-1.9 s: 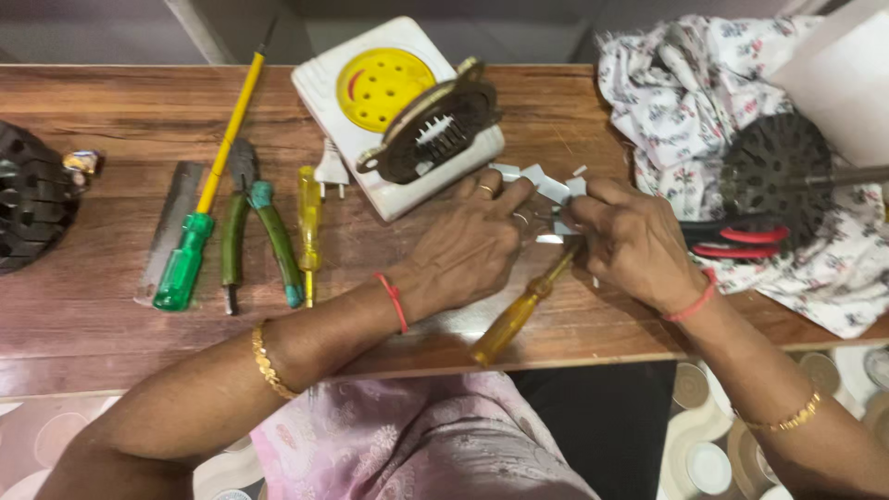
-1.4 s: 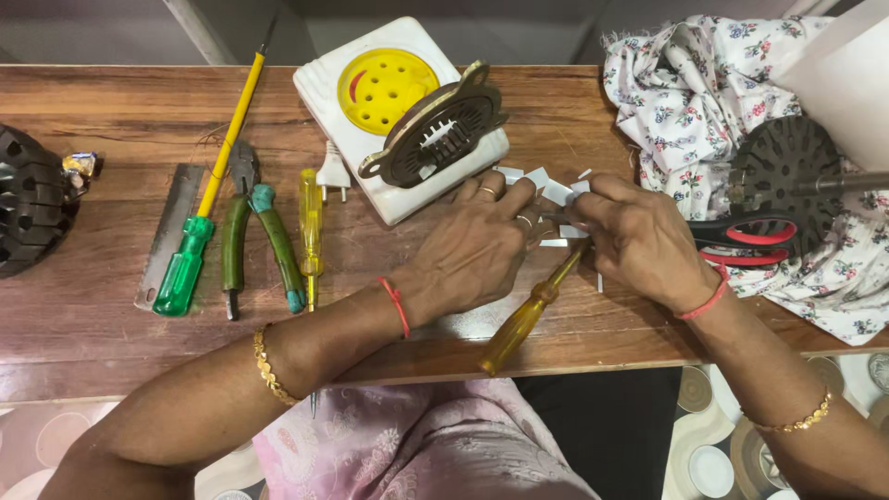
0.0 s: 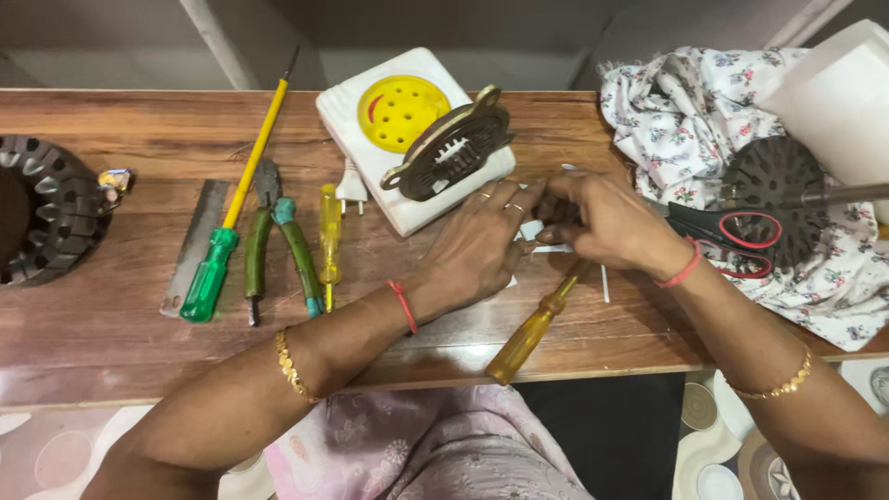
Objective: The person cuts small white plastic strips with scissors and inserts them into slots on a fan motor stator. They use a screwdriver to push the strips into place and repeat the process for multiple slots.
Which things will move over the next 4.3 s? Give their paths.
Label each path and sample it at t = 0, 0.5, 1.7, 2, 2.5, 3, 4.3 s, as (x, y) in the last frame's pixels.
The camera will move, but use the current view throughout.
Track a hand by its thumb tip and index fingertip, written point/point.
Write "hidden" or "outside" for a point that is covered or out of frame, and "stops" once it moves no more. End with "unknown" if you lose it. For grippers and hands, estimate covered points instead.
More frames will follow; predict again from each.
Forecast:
left hand: (517, 246)/(535, 182) (528, 219)/(531, 196) (527, 206)/(534, 172) (531, 202)/(532, 197) (529, 205)/(527, 207) (532, 213)/(531, 212) (525, 212)/(527, 208)
right hand: (551, 238)/(552, 216) (565, 215)/(575, 205) (557, 202)/(557, 182) (558, 202)/(556, 191) (550, 204)/(554, 195) (547, 214)/(551, 208) (554, 220)/(552, 213)

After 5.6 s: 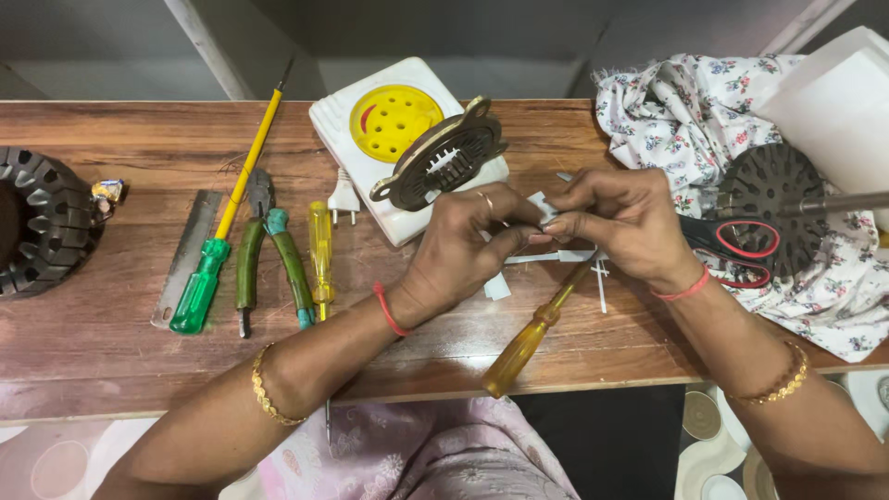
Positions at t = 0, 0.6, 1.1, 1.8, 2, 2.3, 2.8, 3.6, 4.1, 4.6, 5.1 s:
small white plastic strip: (546, 219) (543, 227) (542, 231) (540, 226) (536, 227) (534, 221) (508, 205) (472, 183) (471, 178) hidden hidden
left hand: (526, 234)/(537, 218) (523, 248)/(536, 238) (526, 235)/(534, 231) (517, 235)/(526, 229) (537, 237)/(525, 230) (530, 237)/(530, 212) (520, 202)/(506, 204) (481, 127)/(464, 87) (471, 112)/(470, 117) stops
right hand: (558, 222)/(558, 213) (551, 242)/(557, 227) (553, 240)/(553, 231) (549, 241)/(548, 229) (547, 238)/(543, 229) (557, 229)/(547, 219) (526, 218)/(529, 212) (479, 193)/(485, 187) (487, 187)/(489, 176) (488, 184)/(485, 177) (480, 178)/(481, 181)

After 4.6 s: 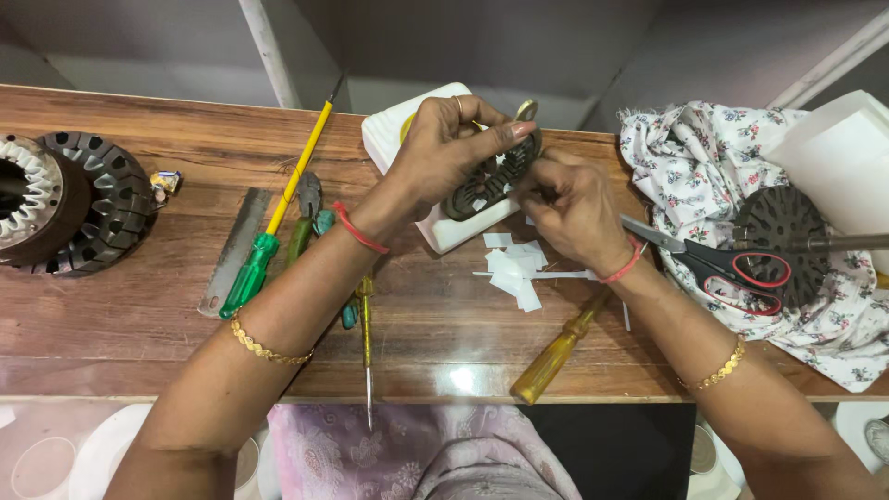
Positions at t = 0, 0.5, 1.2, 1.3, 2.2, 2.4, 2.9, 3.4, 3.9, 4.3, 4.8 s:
left hand: (524, 127)/(517, 134) (524, 129)/(514, 140) (518, 125)/(510, 137) (518, 127)/(509, 137) (523, 132)/(513, 141) (524, 131)/(512, 142) (522, 133)/(512, 146) (524, 134)/(515, 146) (520, 137)/(514, 148) (507, 147)/(507, 132) (509, 186)/(493, 135)
right hand: (526, 198)/(523, 191) (519, 192)/(519, 195) (512, 204)/(512, 195) (513, 204)/(513, 195) (505, 199)/(524, 189) (507, 205)/(537, 191) (521, 200)/(526, 192) (521, 196)/(527, 196) (520, 191)/(537, 191) (520, 197)/(538, 191) (584, 217)/(611, 216)

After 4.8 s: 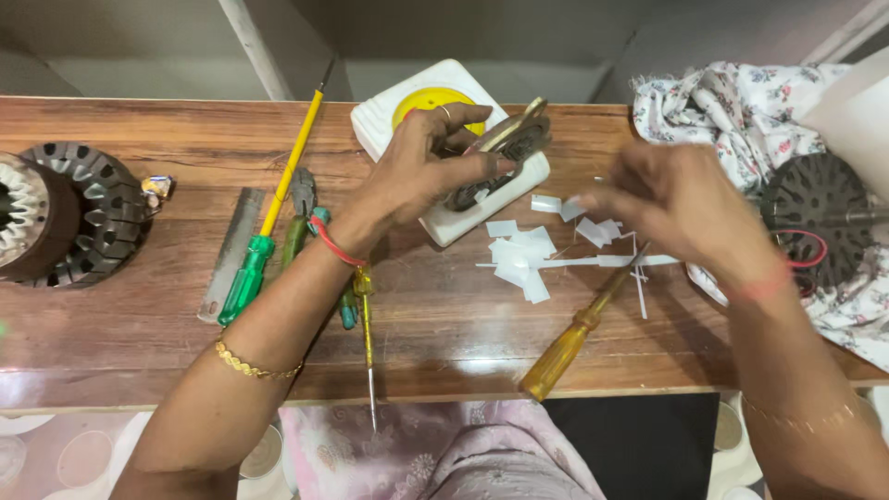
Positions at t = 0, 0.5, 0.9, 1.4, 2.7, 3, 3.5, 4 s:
amber-handled screwdriver: (581, 328) (606, 345) (563, 219) (569, 225) (527, 201) (541, 193) (570, 200) (556, 209)
left hand: (500, 172)/(483, 117) (488, 176)/(491, 135) (483, 177)/(493, 138) (480, 176)/(492, 165) (479, 173)/(486, 168) (481, 172)/(490, 156) (478, 168)/(482, 169) (477, 168)/(483, 168)
right hand: (583, 201)/(614, 200) (598, 295)/(611, 292) (579, 238)/(562, 199) (587, 247)/(572, 220) (559, 262)/(529, 212) (587, 244)/(570, 205) (611, 231)/(573, 189) (573, 222)/(550, 197)

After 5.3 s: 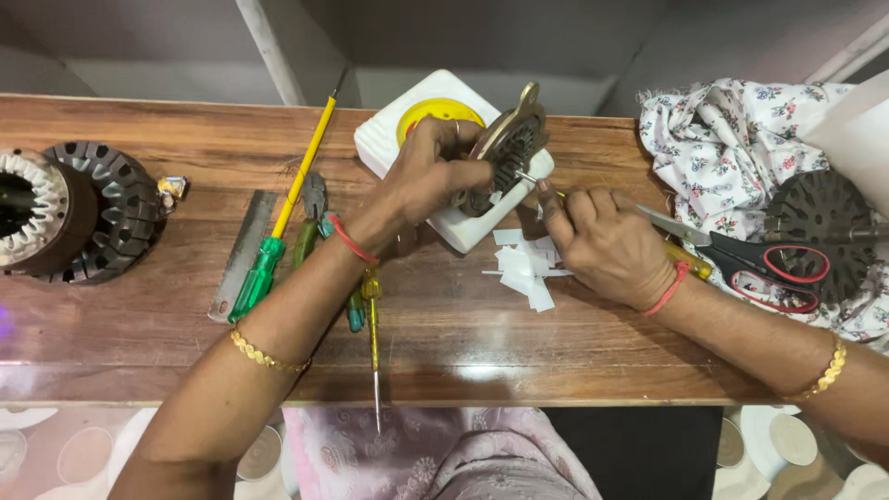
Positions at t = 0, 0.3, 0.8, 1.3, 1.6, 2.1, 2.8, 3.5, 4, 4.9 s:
amber-handled screwdriver: (618, 226) (537, 178) (542, 186) (541, 187) (628, 234) (576, 200) hidden hidden hidden (658, 283)
left hand: (483, 176)/(492, 166) (481, 175)/(491, 138) (482, 175)/(489, 136) (480, 173)/(484, 136) (481, 174)/(493, 139) (480, 173)/(492, 148) (479, 176)/(487, 165) (480, 174)/(484, 167) (479, 177)/(481, 174) (480, 187)/(478, 176)
right hand: (570, 231)/(548, 183) (579, 223)/(560, 201) (590, 233)/(558, 200) (578, 249)/(545, 199) (572, 234)/(547, 186) (597, 223)/(591, 196) (524, 198)/(535, 184) (523, 201)/(535, 182) (523, 193)/(532, 182) (543, 206)/(530, 187)

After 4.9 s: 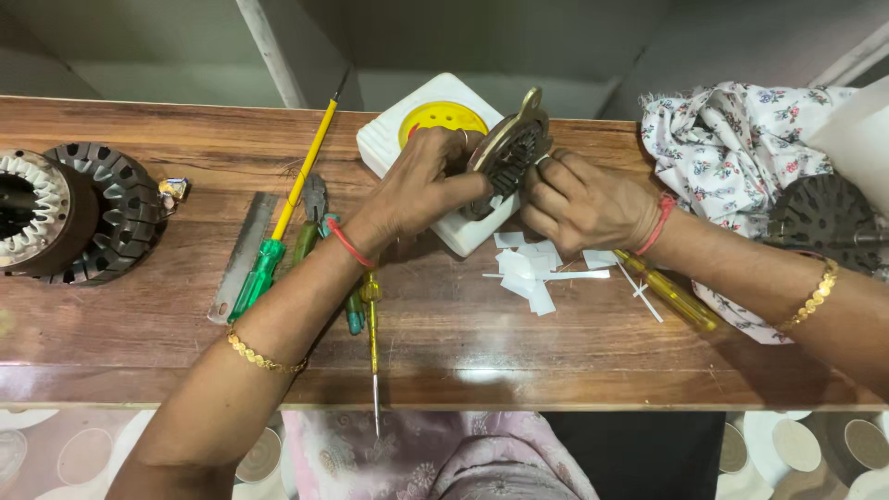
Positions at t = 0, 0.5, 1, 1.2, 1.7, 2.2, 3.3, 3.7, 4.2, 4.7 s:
left hand: (482, 188)/(480, 176) (482, 183)/(487, 107) (478, 187)/(486, 108) (480, 187)/(492, 112) (482, 186)/(488, 164) (483, 180)/(491, 154) (482, 183)/(491, 170) (479, 183)/(485, 170) (483, 182)/(489, 138) (474, 187)/(485, 115)
right hand: (545, 207)/(532, 188) (524, 189)/(539, 180) (535, 184)/(529, 170) (533, 177)/(559, 161) (530, 164)/(548, 135) (533, 185)/(547, 176) (522, 185)/(536, 177) (526, 183)/(534, 179) (519, 189)/(525, 175) (522, 214)/(523, 184)

